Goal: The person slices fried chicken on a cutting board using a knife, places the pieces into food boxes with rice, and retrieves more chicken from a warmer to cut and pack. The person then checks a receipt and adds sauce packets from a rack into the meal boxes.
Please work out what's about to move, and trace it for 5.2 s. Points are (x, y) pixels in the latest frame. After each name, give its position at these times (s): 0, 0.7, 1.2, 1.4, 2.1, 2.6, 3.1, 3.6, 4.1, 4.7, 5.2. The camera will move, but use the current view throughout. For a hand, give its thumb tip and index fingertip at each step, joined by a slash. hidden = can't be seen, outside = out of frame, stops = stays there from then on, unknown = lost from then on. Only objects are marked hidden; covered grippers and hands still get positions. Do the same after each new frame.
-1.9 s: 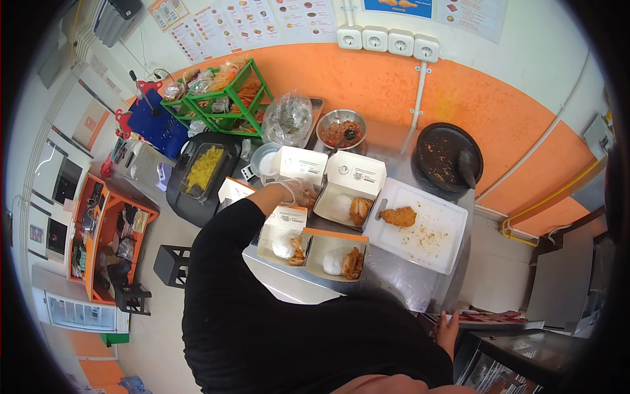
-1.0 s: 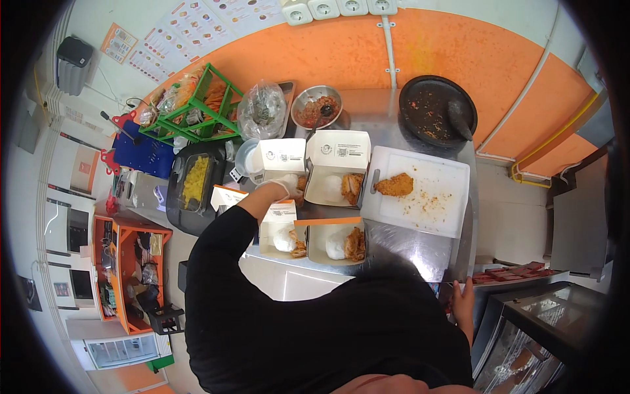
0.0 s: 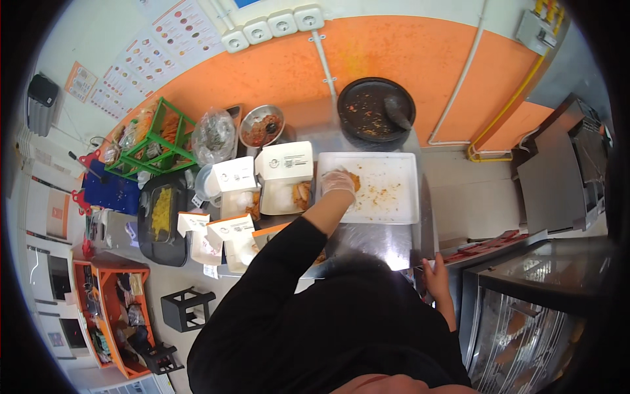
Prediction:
large kitchen knife: (427, 232) (398, 203) (386, 216) (384, 215) (392, 212) (390, 210) (397, 207) (392, 211) (378, 219) (376, 220) (375, 226)
fried chicken fillet: (351, 182) (382, 194) stops
left hand: (343, 187)/(340, 176) (372, 194)/(359, 170) (388, 168)/(389, 159) (385, 166)/(389, 157) (396, 160)/(399, 153) (397, 156)/(402, 149) (399, 159)/(403, 152) (396, 157)/(403, 148) (382, 168)/(388, 162) (381, 163)/(387, 154) (371, 171)/(377, 161)
right hand: (423, 261)/(431, 254) (407, 242)/(414, 239) (394, 242)/(399, 240) (394, 241)/(398, 240) (401, 237)/(407, 236) (401, 237)/(405, 234) (405, 233)/(410, 231) (400, 240)/(406, 238) (387, 250)/(391, 248) (384, 251)/(389, 249) (384, 253)/(387, 252)

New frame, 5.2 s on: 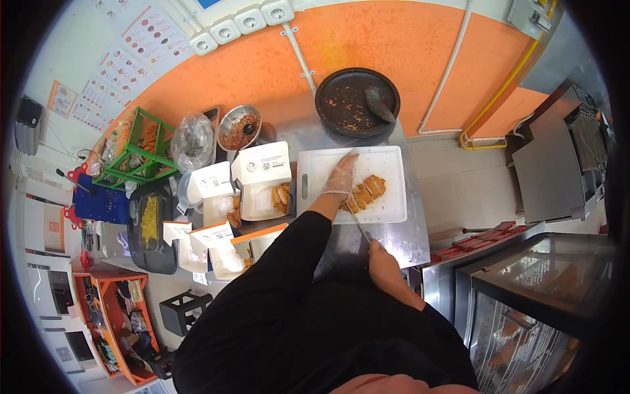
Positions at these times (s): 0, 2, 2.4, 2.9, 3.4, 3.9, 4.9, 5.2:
large kitchen knife: (359, 226) (397, 207) (371, 219) (403, 224) (420, 245) (397, 208) (362, 176) (362, 176)
fried chicken fillet: (364, 194) (198, 258) (213, 255) hidden hidden hidden (208, 261) (208, 261)
sliced fried chicken portion: hidden (372, 184) (372, 184) (372, 184) (365, 175) (358, 163) (204, 252) (205, 255)
left hand: (352, 168)/(358, 156) (203, 258)/(196, 254) (217, 260)/(212, 244) (197, 268)/(195, 257) (385, 186)/(377, 164) (354, 145)/(359, 150) (216, 263)/(210, 243) (218, 264)/(214, 246)
right hand: (370, 253)/(374, 252) (411, 228)/(413, 228) (386, 248)/(392, 242) (403, 252)/(407, 252) (418, 269)/(426, 264) (409, 242)/(418, 237) (400, 229)/(407, 221) (393, 273)/(401, 268)

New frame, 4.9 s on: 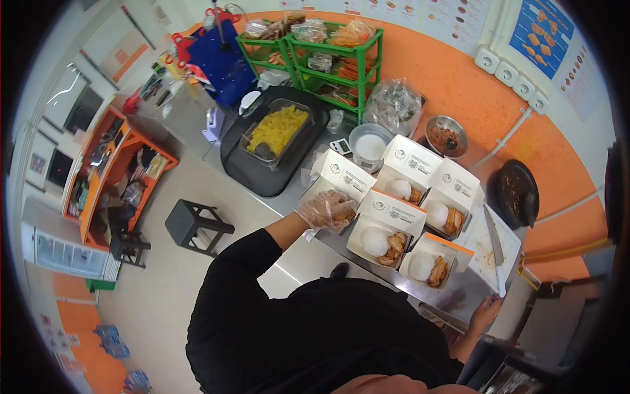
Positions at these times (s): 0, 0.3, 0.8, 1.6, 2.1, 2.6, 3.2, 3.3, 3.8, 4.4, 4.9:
paper receipt with pink stripe: (309, 234) (309, 234) (309, 234) (309, 234) (309, 234) (309, 234) (309, 234) (309, 234) (313, 229) (307, 236) (240, 179)
left hand: (340, 224)/(352, 204) (346, 229)/(359, 210) (336, 224)/(340, 219) (398, 155)/(384, 127) (402, 269)/(415, 250) (276, 334)/(279, 336) (250, 299)/(261, 304) (244, 273)/(254, 276) (308, 239)/(298, 244) (304, 240)/(310, 242) (253, 202)/(237, 169)
right hand: (489, 298)/(496, 295) (464, 326)/(469, 325) (448, 326)/(454, 326) (376, 227)/(385, 221) (480, 202)/(479, 201) (412, 118)/(411, 124) (352, 120)/(358, 117) (347, 155)/(345, 154) (338, 333)/(333, 329) (385, 284)/(376, 276) (417, 115)/(416, 114)

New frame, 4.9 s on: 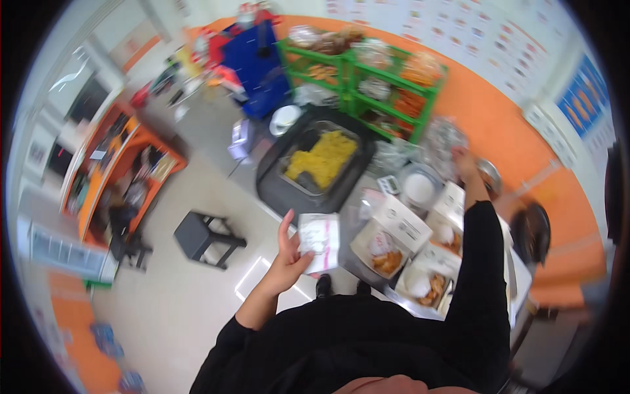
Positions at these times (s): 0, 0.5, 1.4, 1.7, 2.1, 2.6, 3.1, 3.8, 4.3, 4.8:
paper receipt with pink stripe: (319, 242) (297, 223) (400, 217) (412, 227) (408, 239) (389, 234) (359, 229) (383, 238) (437, 256) (419, 264)
green sauce packet: hidden hidden (475, 216) (481, 256) (471, 256) (467, 251) stops
green sauce packet: hidden hidden hidden hidden hidden hidden hidden (483, 177) (460, 303) (445, 300)
left hand: (314, 253)/(292, 212) (306, 248)/(277, 203) (362, 237)/(353, 188) (374, 247)/(371, 198) (371, 254)/(367, 204) (353, 251)/(342, 205) (350, 256)/(333, 210) (367, 260)/(359, 211) (399, 264)/(414, 219) (394, 272)/(409, 223)
right hand: (456, 152)/(454, 150) (436, 151)/(438, 146) (480, 216)/(480, 206) (490, 255)/(490, 242) (477, 251)/(476, 249) (477, 240)/(481, 242) (444, 160)/(443, 157) (481, 172)/(481, 167) (463, 302)/(469, 296) (487, 280)/(494, 275)

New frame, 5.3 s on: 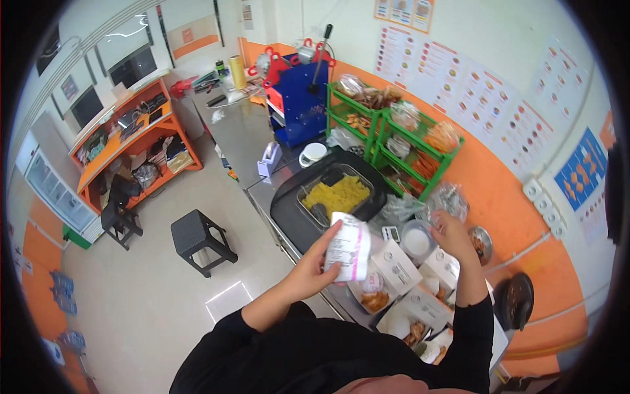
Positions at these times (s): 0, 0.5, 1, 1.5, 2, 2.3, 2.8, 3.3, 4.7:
paper receipt with pink stripe: (348, 248) (235, 193) (220, 182) (262, 165) (300, 173) (285, 173) (247, 175) (211, 187) (373, 205)
brown sauce packet: hidden (361, 94) (361, 90) (461, 194) (455, 305) hidden hidden hidden (461, 312)
brown sauce packet: hidden hidden hidden hidden hidden hidden (378, 100) (372, 90) (437, 366)
left hand: (339, 266)/(338, 222) (232, 206)/(222, 180) (218, 190)/(211, 169) (257, 173)/(258, 150) (294, 180)/(292, 154) (281, 182)/(275, 156) (246, 187)/(234, 165) (211, 196)/(198, 179) (361, 212)/(373, 178)
right hand: (431, 236)/(434, 209) (373, 109)/(371, 100) (374, 93)/(374, 92) (481, 216)/(478, 216) (456, 313)/(452, 315) (465, 309)/(465, 307) (380, 106)/(384, 101) (365, 92)/(369, 84) (441, 364)/(443, 365)

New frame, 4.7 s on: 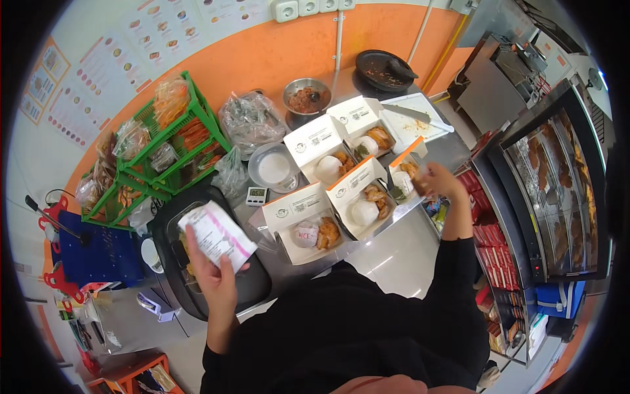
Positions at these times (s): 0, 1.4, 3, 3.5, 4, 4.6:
paper receipt with pink stripe: (218, 237) (193, 264) (176, 292) (191, 293) (196, 297) (200, 296)
brown sauce packet: (421, 181) hidden hidden hidden (405, 175) hidden
green sauce packet: hidden hidden hidden (260, 101) (321, 122) (327, 170)
left hand: (224, 256)/(185, 228) (220, 289)/(160, 255) (203, 302)/(151, 299) (216, 308)/(163, 306) (215, 307)/(169, 300) (219, 306)/(170, 297)
right hand: (421, 177)/(422, 175) (339, 192)/(338, 188) (274, 130)/(272, 129) (265, 116)/(259, 110) (312, 121)/(304, 122) (333, 166)/(334, 165)

